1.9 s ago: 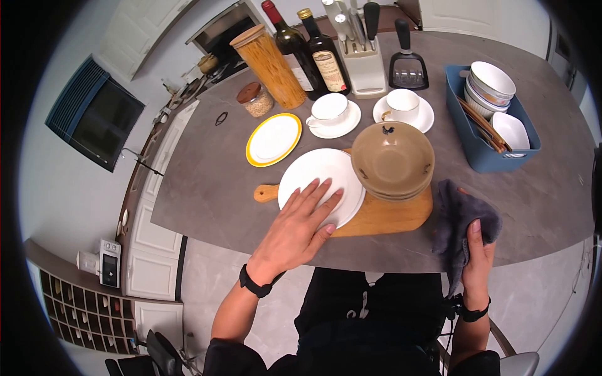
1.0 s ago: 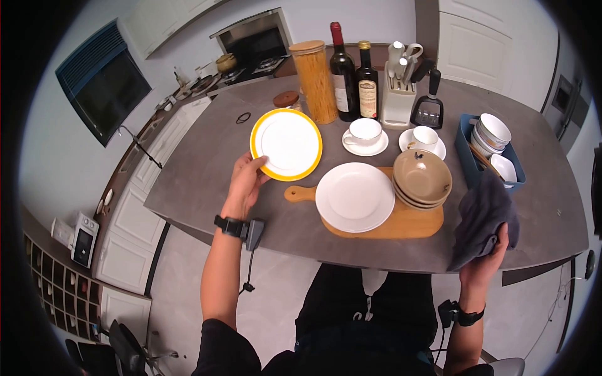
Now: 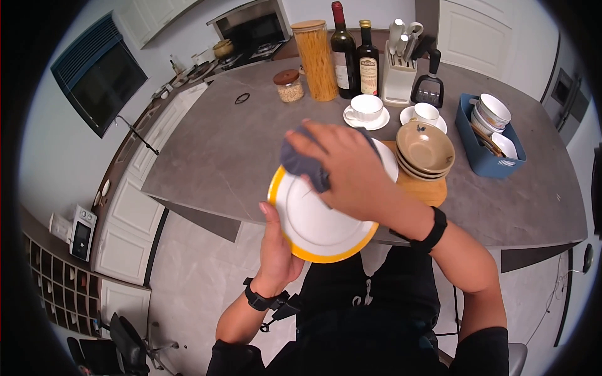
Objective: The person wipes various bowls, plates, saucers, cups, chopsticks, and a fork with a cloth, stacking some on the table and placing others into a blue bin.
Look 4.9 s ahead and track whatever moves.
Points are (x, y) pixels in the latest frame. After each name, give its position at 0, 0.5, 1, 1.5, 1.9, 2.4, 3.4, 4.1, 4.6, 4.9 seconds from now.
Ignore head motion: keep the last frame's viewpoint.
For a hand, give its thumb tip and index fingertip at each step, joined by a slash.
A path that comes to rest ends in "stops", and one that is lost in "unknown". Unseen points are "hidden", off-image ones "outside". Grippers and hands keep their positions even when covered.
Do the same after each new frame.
dark grey cloth: (315, 158) (319, 227) (352, 176) (431, 221) (431, 225) (432, 222) (433, 217) stops
yellow-rimmed plate: (323, 207) (318, 186) (316, 192) (293, 120) (300, 121) (303, 123) hidden (318, 128) stops
white plate: (384, 162) (384, 162) (384, 162) (384, 162) (384, 162) (384, 162) (319, 111) (308, 119) (315, 118) (315, 118)
left hand: (259, 201)/(299, 182) (249, 200)/(290, 182) (259, 185)/(284, 171) (262, 111)/(279, 116) (284, 120)/(282, 125) (290, 127)/(278, 130) (288, 106)/(286, 113) (285, 119)/(275, 125) (309, 121)/(296, 125) (342, 156)/(328, 157)
right hand: (311, 186)/(293, 134) (320, 263)/(292, 221) (359, 182)/(358, 151) (436, 215)/(429, 202) (440, 216)/(431, 201) (443, 213)/(435, 205) stops

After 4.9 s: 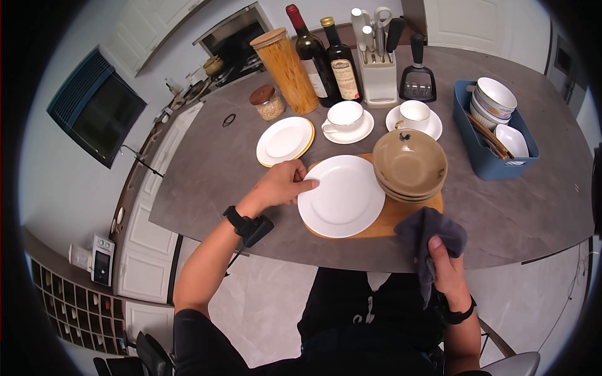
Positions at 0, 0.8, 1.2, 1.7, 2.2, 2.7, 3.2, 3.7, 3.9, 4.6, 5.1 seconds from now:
dark grey cloth: (430, 238) (429, 238) (431, 238) (429, 233) (351, 214) (355, 218) stops
white plate: (341, 196) (279, 138) (284, 139) (285, 139) (279, 143) stops
brown ceramic bowl: (410, 162) (410, 162) (410, 162) (410, 162) (410, 162) (408, 159) (322, 112) (281, 130) (280, 130) (273, 140) (273, 140)
brown ceramic bowl: (410, 196) (410, 196) (410, 196) (410, 196) (410, 196) (410, 196) (410, 196) (410, 196) (410, 196) (404, 161) (276, 111)
left hand: (318, 180)/(304, 181) (254, 137)/(254, 142) (262, 141)/(256, 144) (268, 140)/(259, 137) (265, 129)/(253, 123) (379, 153)/(378, 134) (289, 121)/(293, 130) (258, 137)/(262, 128) (259, 137)/(262, 129) (383, 172)/(384, 160) (255, 123)/(261, 116)
right hand: (433, 238)/(422, 231) (430, 239)/(420, 230) (434, 237)/(423, 224) (435, 231)/(425, 220) (347, 230)/(336, 197) (434, 156)/(440, 144) (345, 95)/(350, 87) (299, 119)/(302, 120) (297, 120)/(304, 120) (434, 157)/(436, 148) (300, 99)/(304, 102)

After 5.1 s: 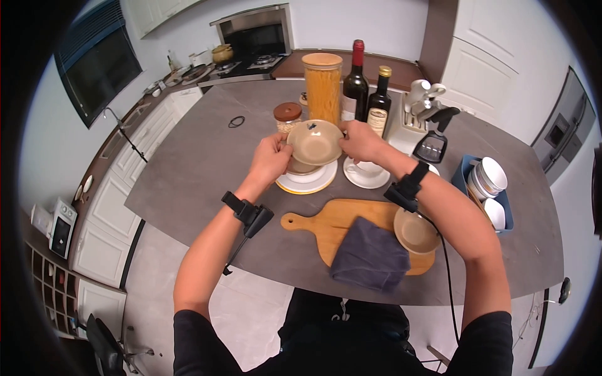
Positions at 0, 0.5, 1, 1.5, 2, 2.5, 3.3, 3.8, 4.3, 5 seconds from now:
dark grey cloth: (370, 255) (370, 255) (370, 255) (370, 255) (370, 255) (370, 255) (411, 251) (407, 245) (419, 236) (437, 237)
brown ceramic bowl: (315, 142) (302, 152) (303, 166) stops
brown ceramic bowl: (417, 229) (417, 229) (417, 229) (365, 156) (303, 148) stops
left hand: (291, 147)/(295, 141) (279, 156)/(281, 151) (386, 218)/(379, 212) (334, 155)/(338, 141) (279, 148)/(279, 140) (344, 214)/(336, 213) (397, 249)/(390, 234) (389, 239)/(391, 226) (402, 221)/(395, 197) (409, 226)/(412, 224)
right hand: (342, 139)/(342, 141) (325, 147)/(329, 151) (437, 213)/(449, 204) (392, 160)/(389, 150) (324, 144)/(328, 150) (386, 238)/(397, 226) (427, 251)/(440, 243) (417, 255)/(431, 233) (431, 225)/(432, 228) (482, 226)/(458, 212)

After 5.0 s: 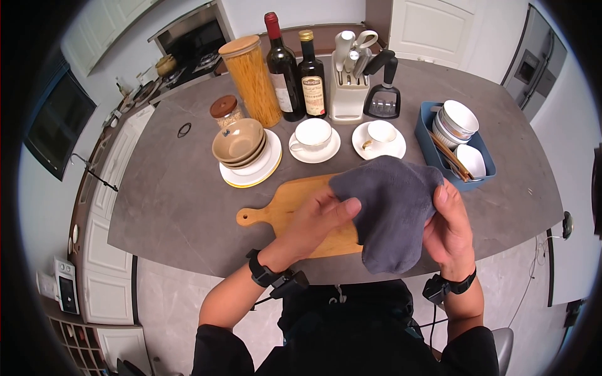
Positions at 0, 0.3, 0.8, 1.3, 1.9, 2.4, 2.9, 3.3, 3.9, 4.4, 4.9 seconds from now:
dark grey cloth: (390, 207) (375, 212) (378, 199) (373, 205) (377, 211) (405, 232) (439, 198) (380, 223) (371, 240) (392, 228) (391, 212)
white ribbed teacup: (313, 134) (313, 134) (313, 134) (313, 134) (313, 134) (313, 134) (331, 148) (363, 252) (350, 193) (326, 185) (361, 221)
left hand: (354, 200)/(363, 194) (349, 199)/(359, 186) (344, 206)/(345, 192) (338, 174)/(340, 173) (354, 201)/(364, 190) (354, 172)/(350, 167) (334, 155)/(337, 159) (355, 260)/(366, 255) (347, 222)/(353, 213) (327, 203)/(333, 195) (372, 248)/(373, 224)
right hand: (445, 184)/(411, 172) (435, 191)/(387, 202) (415, 214)/(408, 206) (393, 222)/(413, 203) (398, 231)/(419, 188) (414, 235)/(397, 217) (441, 212)/(432, 193) (372, 220)/(357, 207) (375, 222)/(356, 211) (387, 230)/(386, 222) (378, 228)/(376, 200)

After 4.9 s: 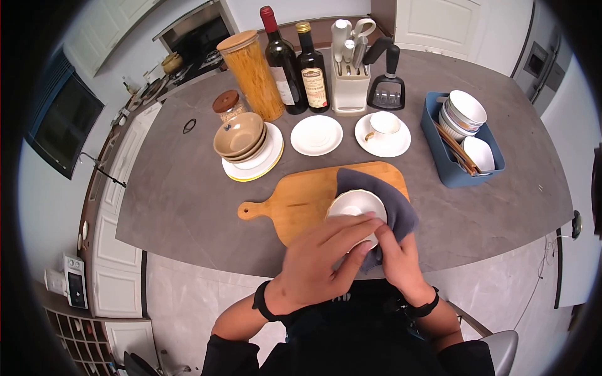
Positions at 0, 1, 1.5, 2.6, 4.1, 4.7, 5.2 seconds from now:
dark grey cloth: (388, 207) (398, 225) (448, 212) (449, 229) (332, 163) (445, 197) (447, 207)
white ribbed teacup: (357, 216) (364, 222) (382, 202) (373, 204) stops
white saucer: (316, 135) (316, 135) (316, 135) (320, 134) (328, 207) (317, 136) (319, 142)
left hand: (366, 245)/(367, 219) (374, 254)/(368, 192) (378, 230)/(365, 179) (312, 146)/(288, 129) (285, 191)/(316, 169) (301, 133)/(307, 133) (309, 146)/(298, 143)
right hand: (375, 224)/(374, 194) (413, 215)/(393, 210) (483, 210)/(460, 192) (482, 224)/(460, 206) (347, 187)/(336, 144) (495, 183)/(451, 166) (478, 195)/(448, 183)

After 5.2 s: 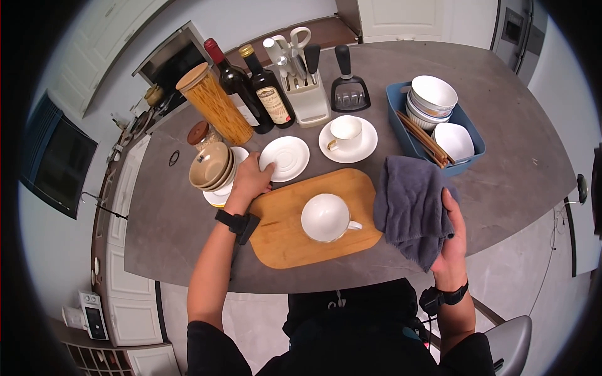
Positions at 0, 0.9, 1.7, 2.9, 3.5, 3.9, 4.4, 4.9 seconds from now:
dark grey cloth: (414, 209) (405, 235) (405, 237) (410, 220) (418, 229) stops
white ribbed teacup: (326, 218) (326, 218) (326, 218) (326, 218) (288, 163) (282, 150) stops
left hand: (274, 165)/(266, 162) (357, 222)/(347, 209) (361, 221)/(365, 201) (320, 203)/(323, 181) (294, 183)/(280, 141) (274, 169)/(289, 132) (298, 158)/(271, 130) (280, 169)/(284, 127)
right hand: (448, 190)/(413, 182) (453, 240)/(417, 207) (438, 256)/(402, 213) (435, 221)/(417, 197) (437, 225)/(427, 208) stops

